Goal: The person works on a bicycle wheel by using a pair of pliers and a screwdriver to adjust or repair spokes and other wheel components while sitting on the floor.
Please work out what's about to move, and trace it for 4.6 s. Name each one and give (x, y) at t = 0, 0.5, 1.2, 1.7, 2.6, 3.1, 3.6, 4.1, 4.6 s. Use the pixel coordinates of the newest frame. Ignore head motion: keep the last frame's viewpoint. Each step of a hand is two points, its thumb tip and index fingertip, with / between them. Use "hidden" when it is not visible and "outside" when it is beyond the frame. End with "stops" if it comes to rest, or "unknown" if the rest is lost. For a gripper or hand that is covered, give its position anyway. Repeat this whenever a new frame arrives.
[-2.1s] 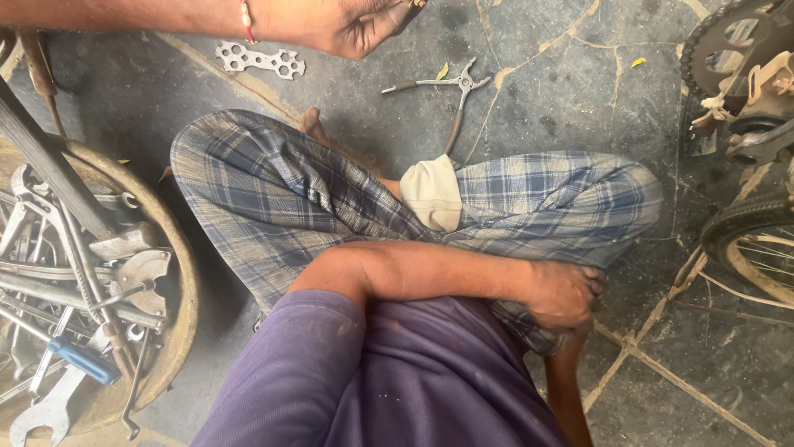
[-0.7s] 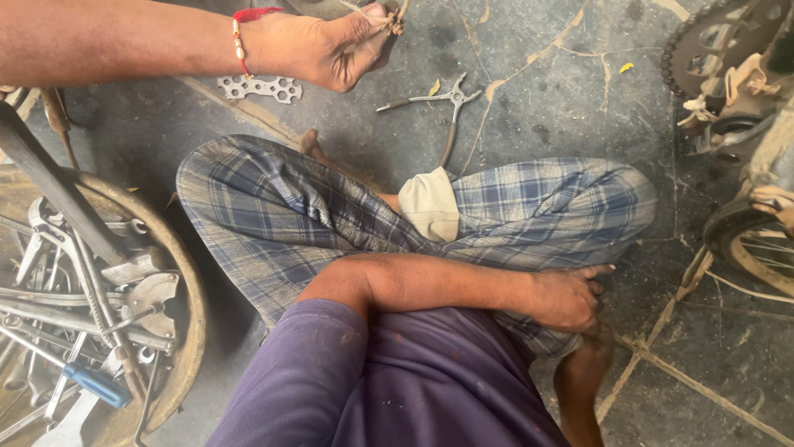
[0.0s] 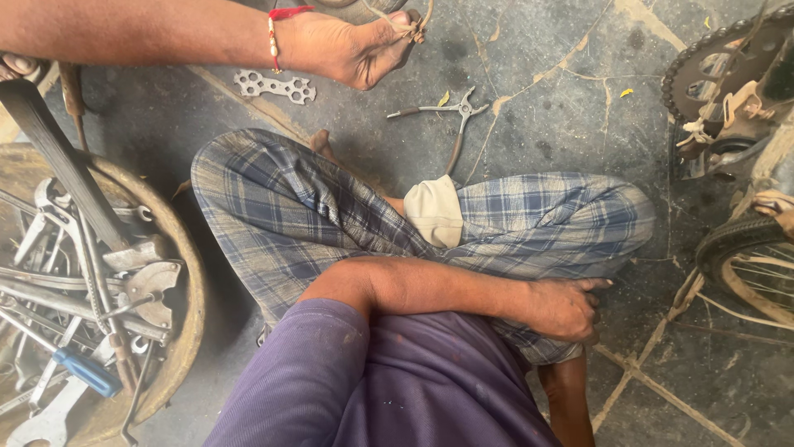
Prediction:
metal slip-joint pliers: (457, 119) (457, 119) (457, 119) (457, 119) (457, 119) (457, 119) (457, 119) (493, 108) (491, 57)
left hand: (571, 333)/(581, 334) (583, 319)/(583, 316) (613, 295)/(616, 289) (624, 277)/(631, 273) (622, 327)/(623, 322) (618, 319)/(625, 306) (471, 135)/(471, 118) (476, 22)/(478, 22) (474, 67)/(450, 67)
right hand: (573, 318)/(560, 307) (579, 321)/(584, 315) (635, 306)/(637, 300) (675, 338)/(673, 328) (648, 341)/(643, 330) (614, 309)/(609, 296) (629, 253)/(628, 256) (478, 131)/(504, 128) (513, 84)/(497, 86)

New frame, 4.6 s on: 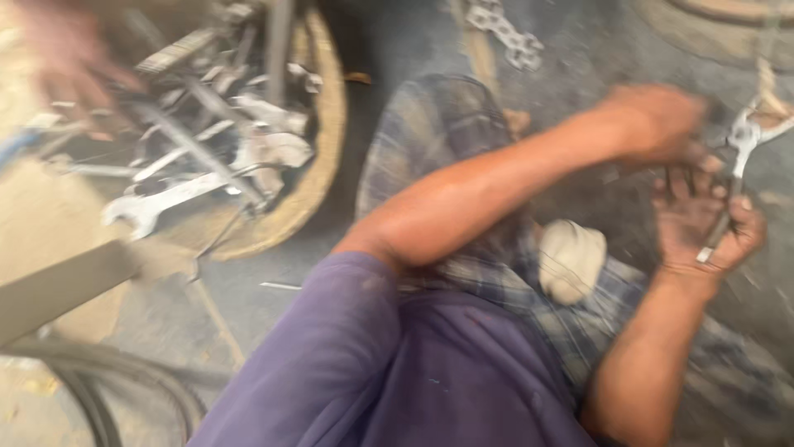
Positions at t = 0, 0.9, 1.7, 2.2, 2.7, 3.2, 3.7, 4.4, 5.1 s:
metal slip-joint pliers: (737, 168) (715, 222) (754, 191) (751, 180) (722, 193) (737, 188) (732, 190) (719, 184) (725, 217)
left hand: (709, 165)/(678, 140) (758, 213)/(748, 211) outside/(793, 189) outside/(790, 175) (783, 195)/(769, 198) (774, 203)/outside (772, 209)/(763, 185) (716, 247)/(749, 209) (781, 140)/(793, 117)
right hand: (726, 206)/(707, 195) (743, 290)/(724, 233) outside/(775, 215) (716, 256)/(668, 255) (688, 249)/(655, 247) (673, 241)/(667, 251) (679, 238)/(673, 231) (658, 244)/(651, 235) (672, 272)/(652, 241)

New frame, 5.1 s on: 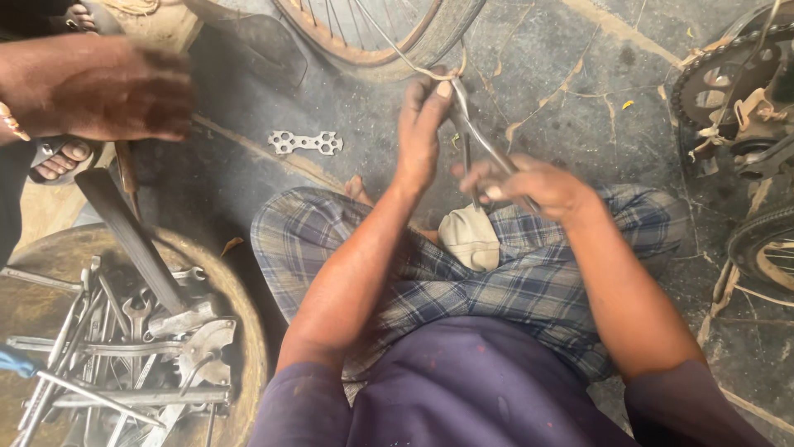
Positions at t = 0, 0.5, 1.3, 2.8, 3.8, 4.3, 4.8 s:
metal slip-joint pliers: (481, 140) (496, 127) (486, 126) (471, 147) (463, 161) (491, 107) (483, 76)
left hand: (446, 91)/(447, 73) (486, 120)/(470, 95) (485, 112)/(497, 102) (435, 114)/(423, 90) (442, 106)/(429, 78) (451, 120)/(433, 70) (440, 101)/(435, 76)
right hand: (494, 192)/(470, 187) (493, 185)/(484, 166) (481, 189)/(510, 130) (483, 199)/(468, 175) (466, 195)/(453, 174) (506, 116)/(539, 77) (524, 76)/(528, 46)

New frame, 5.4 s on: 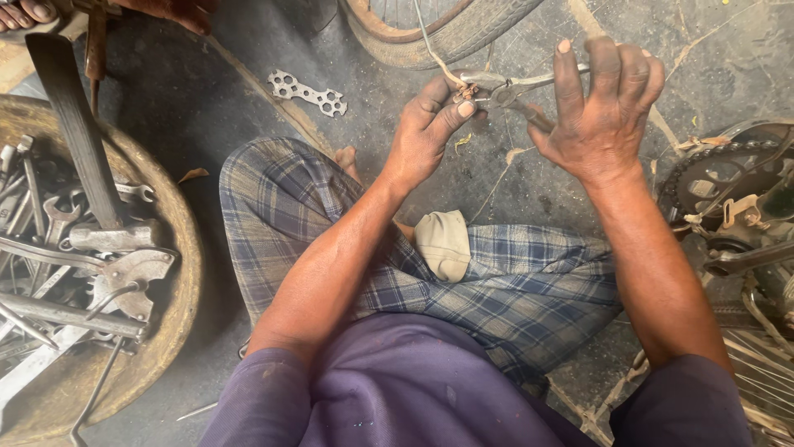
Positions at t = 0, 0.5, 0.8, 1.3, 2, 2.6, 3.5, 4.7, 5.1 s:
metal slip-joint pliers: (519, 96) (520, 94) (510, 96) (505, 84) (500, 77) (507, 78) (533, 158) (462, 184) (465, 177)
left hand: (472, 105)/(478, 85) (507, 125)/(515, 109) (499, 94)/(533, 81) (526, 71)/(552, 73) (520, 66)/(539, 76) (514, 69)/(526, 104) (544, 184)/(538, 136) (462, 138)/(457, 81) (464, 138)/(460, 83)
right hand: (537, 113)/(568, 61) (547, 107)/(564, 66) (530, 108)/(579, 59) (545, 100)/(574, 60) (531, 99)/(583, 42) (529, 92)/(570, 52) (492, 216)/(505, 188) (458, 272)/(453, 190) (483, 270)/(455, 189)

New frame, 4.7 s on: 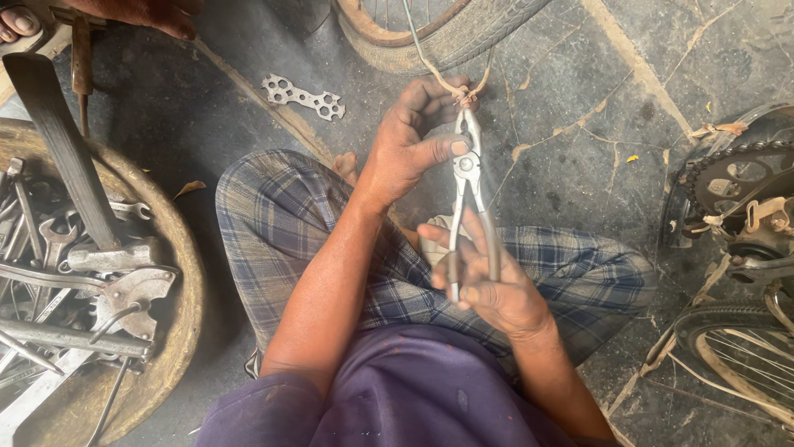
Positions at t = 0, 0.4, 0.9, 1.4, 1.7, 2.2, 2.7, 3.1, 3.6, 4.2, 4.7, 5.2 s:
metal slip-joint pliers: (469, 192) (472, 187) (487, 188) (479, 186) (485, 190) (486, 187) (492, 182) (465, 185) (421, 252) (436, 250) (422, 247) (422, 247)
blue-handled screwdriver: (25, 351) (25, 351) (25, 351) (25, 351) (25, 351) (25, 351) (25, 351) (25, 351) (25, 351) outside (55, 279) (499, 254)
left hand: (468, 146)/(461, 81) (469, 147)/(464, 83) (455, 135)/(471, 90) (460, 146)/(463, 92) (464, 146)/(464, 90) (461, 141)/(461, 86) (444, 101)/(462, 87) (429, 106)/(434, 96) (446, 118)/(443, 101) outside (78, 319)/(44, 284) (481, 321)/(505, 280)
right hand: (467, 288)/(459, 198) (493, 287)/(462, 198) (536, 270)/(484, 200) (492, 276)/(468, 246) (545, 265)/(498, 249) (538, 267)/(492, 252) (493, 264)/(477, 217) (479, 242)/(460, 221) (430, 265)/(440, 260) (458, 262)/(472, 233) (463, 268)/(471, 230) (713, 241)/(636, 210)

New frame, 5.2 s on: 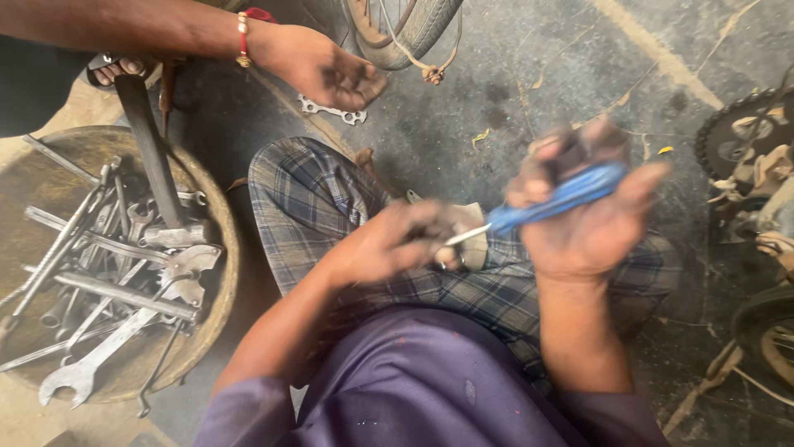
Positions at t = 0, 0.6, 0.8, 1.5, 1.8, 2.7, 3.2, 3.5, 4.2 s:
blue-handled screwdriver: (496, 223) (594, 136) (620, 155) (358, 109) (330, 121) (616, 124) (635, 150) (530, 200) (501, 204)
left hand: (456, 257)/(482, 225) (412, 33)/(397, 13) (412, 31)/(408, 16) (418, 42)/(427, 14) (418, 44)/(425, 13) (409, 40)/(412, 5) (408, 41)/(413, 8) (424, 87)/(407, 80) (455, 89)/(457, 78)
right hand: (655, 169)/(581, 144) (767, 275)/(704, 201) (777, 298)/(731, 229) (142, 187)/(207, 150) (143, 171)/(182, 154) outside/(745, 140) (697, 133)/(677, 127) (476, 185)/(490, 173) (423, 210)/(434, 209)

